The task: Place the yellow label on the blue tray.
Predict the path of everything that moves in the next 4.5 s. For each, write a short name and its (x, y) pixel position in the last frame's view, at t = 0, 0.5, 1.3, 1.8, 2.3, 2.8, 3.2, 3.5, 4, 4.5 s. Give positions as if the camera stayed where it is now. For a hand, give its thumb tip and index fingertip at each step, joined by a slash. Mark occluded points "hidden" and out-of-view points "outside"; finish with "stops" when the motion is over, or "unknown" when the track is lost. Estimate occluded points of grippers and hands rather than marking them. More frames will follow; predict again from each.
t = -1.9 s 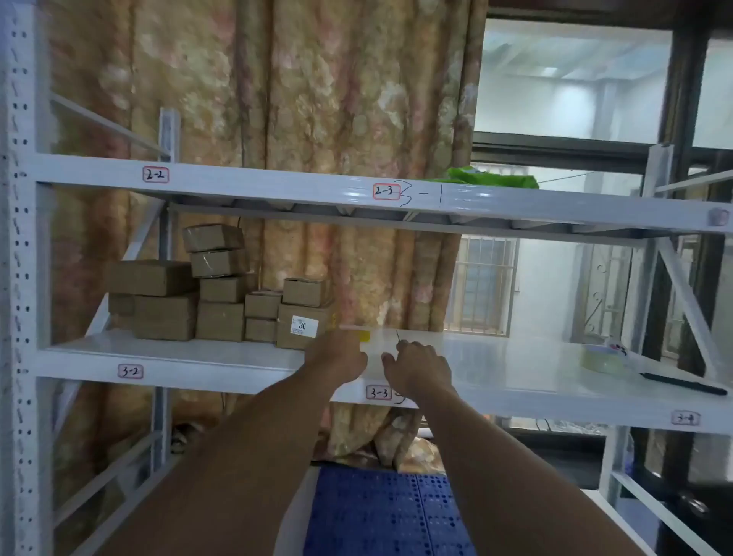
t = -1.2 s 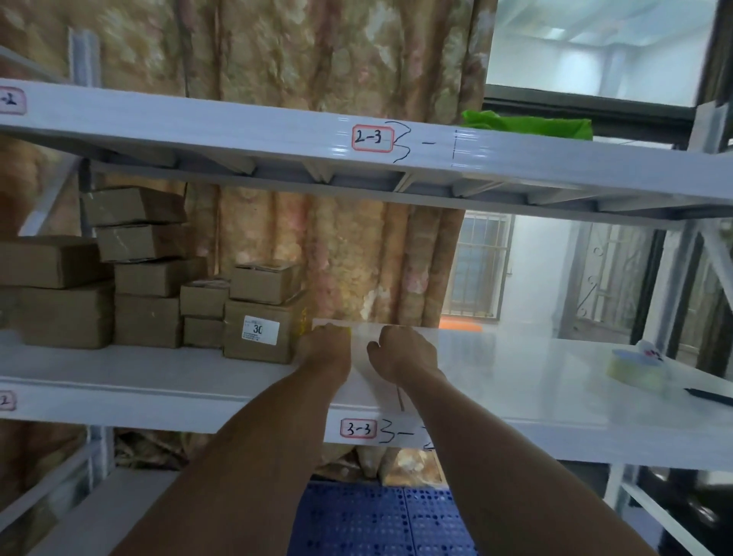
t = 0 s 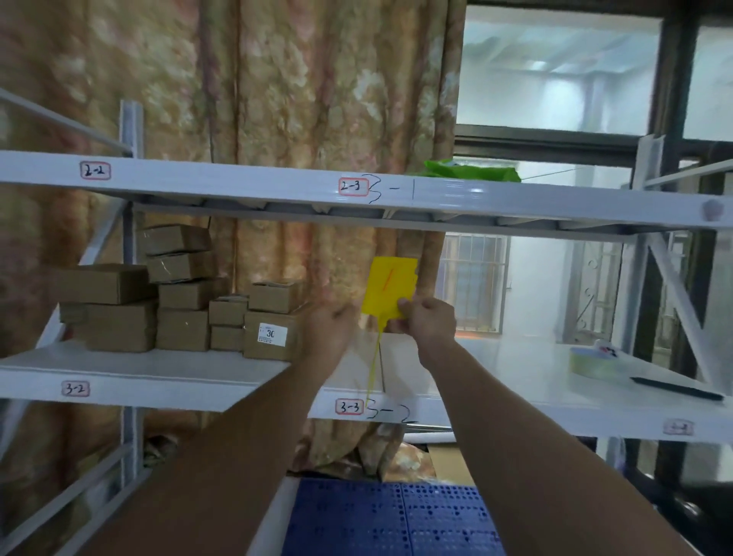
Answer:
yellow label tag marked 1: (389, 287) (411, 309) (375, 355) (341, 463) (328, 526) outside outside stops
yellow label tag marked 2: hidden hidden hidden (279, 450) (260, 506) (264, 529) (258, 537) (258, 538) (271, 527) (339, 473)
left hand: (358, 304)/(360, 317) (393, 326)/(389, 322) (352, 369)/(348, 365) (258, 470)/(263, 463) (244, 532)/(246, 528) (256, 553)/(255, 551) outside outside (259, 551)/(260, 547) (322, 482)/(323, 481)
right hand: (402, 304)/(401, 305) (425, 329)/(423, 330) (392, 375)/(401, 372) (370, 466)/(364, 463) (353, 510)/(352, 511) (339, 542)/(334, 546) (331, 540)/(323, 548) (327, 544)/(318, 554) (317, 522)/(317, 540) (371, 490)/(366, 482)

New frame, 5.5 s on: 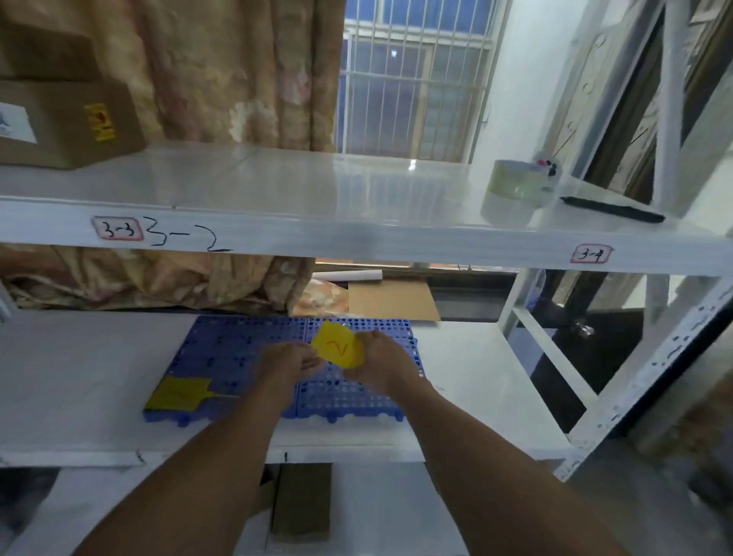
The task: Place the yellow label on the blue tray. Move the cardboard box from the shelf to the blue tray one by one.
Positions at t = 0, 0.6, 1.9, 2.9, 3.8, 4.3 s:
yellow label tag marked 2: (337, 344) (323, 388) stops
left hand: (314, 351)/(312, 353) (304, 398)/(301, 403) (305, 345)/(286, 346) outside outside outside
right hand: (345, 375)/(355, 350) (333, 407)/(338, 378) (329, 337)/(342, 323) outside/(75, 299) outside outside

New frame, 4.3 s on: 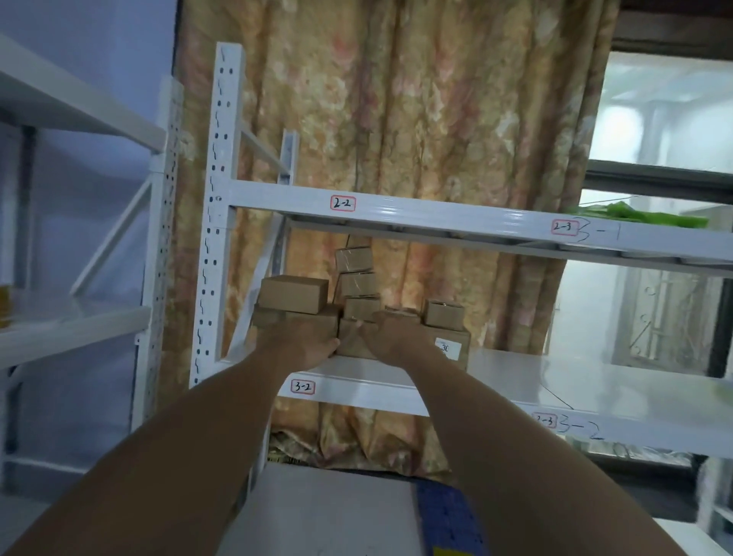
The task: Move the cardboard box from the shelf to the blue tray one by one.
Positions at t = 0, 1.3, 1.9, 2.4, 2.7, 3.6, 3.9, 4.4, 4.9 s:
small cardboard box marked 4-3: (354, 259) (359, 257) (407, 275) (498, 335) (575, 379) outside outside (545, 519) (463, 492)
left hand: (344, 340)/(327, 341) (353, 257)/(347, 257) (402, 290)/(397, 278) (494, 335)/(482, 333) (572, 395)/(560, 383) outside outside (548, 532)/(539, 526) (462, 508)/(463, 506)
right hand: (359, 321)/(375, 320) (363, 252)/(367, 254) (428, 267)/(424, 279) (516, 338)/(519, 336) (602, 398)/(599, 383) outside outside (557, 536)/(564, 540) (471, 503)/(469, 505)

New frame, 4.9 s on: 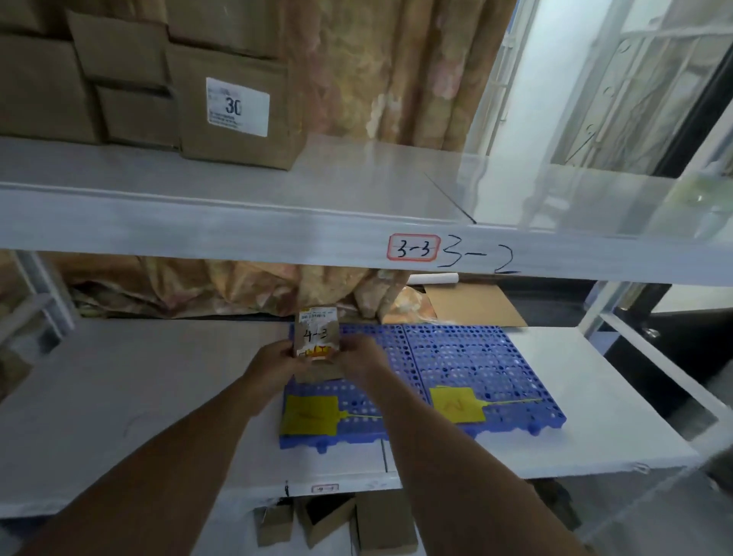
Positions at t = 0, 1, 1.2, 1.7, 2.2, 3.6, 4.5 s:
left hand: (308, 365)/(311, 361) (309, 350)/(305, 346) (307, 349)/(301, 345) (305, 316)/(291, 296) (286, 316)/(279, 309) outside outside
right hand: (325, 355)/(327, 355) (324, 353)/(321, 345) (322, 351)/(321, 346) (325, 320)/(339, 304) (303, 314)/(329, 296) outside outside

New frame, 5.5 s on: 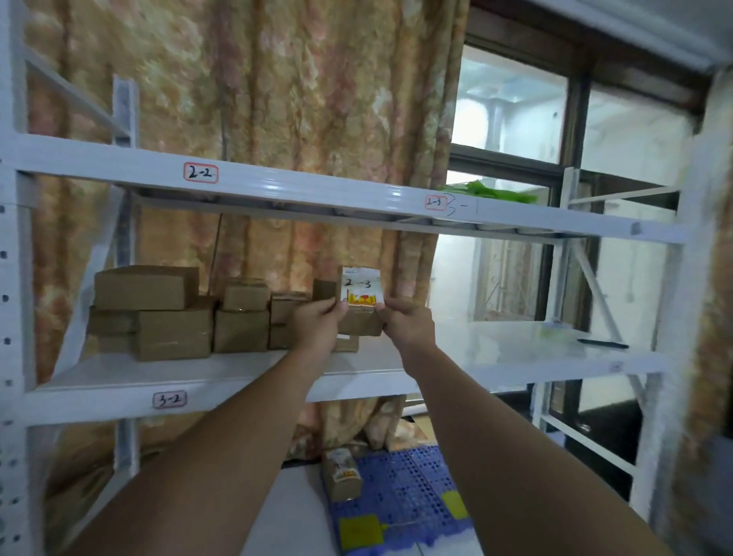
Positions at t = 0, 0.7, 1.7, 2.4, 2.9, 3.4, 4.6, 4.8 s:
small cardboard box marked 2-3: (360, 300) (508, 401) (436, 468) (396, 465) (383, 468) (379, 464) stops
left hand: (345, 303)/(341, 299) (504, 408)/(495, 403) (429, 479)/(432, 486) (390, 474)/(390, 476) (378, 478)/(378, 479) (377, 479)/(375, 474) stops
right hand: (377, 307)/(377, 301) (532, 407)/(540, 412) (452, 478)/(448, 474) (412, 469)/(408, 469) (399, 472)/(393, 474) (393, 467)/(387, 468) stops

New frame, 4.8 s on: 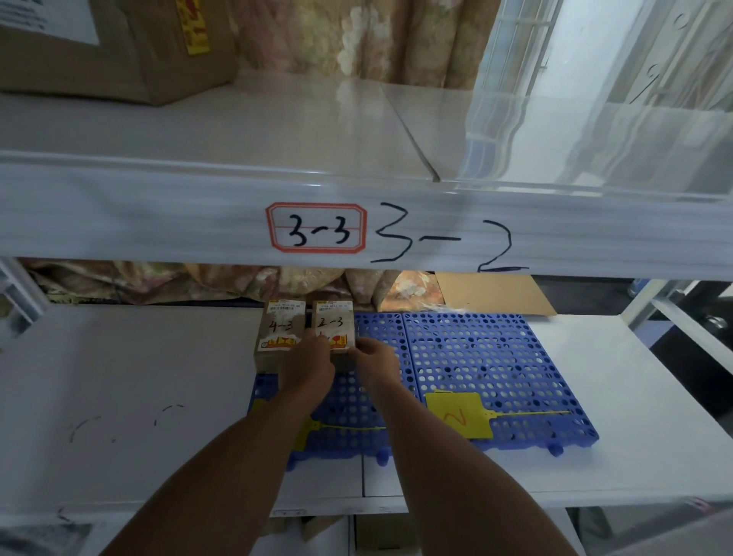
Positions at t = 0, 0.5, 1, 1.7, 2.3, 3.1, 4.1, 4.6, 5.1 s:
small cardboard box with yellow-red sticker: outside outside outside outside outside outside hidden hidden (562, 450)
left hand: (319, 356)/(321, 346) (317, 334)/(303, 332) (167, 365)/(180, 300) unknown
right hand: (353, 346)/(348, 342) (345, 346)/(356, 327) (212, 378)/(265, 330) unknown

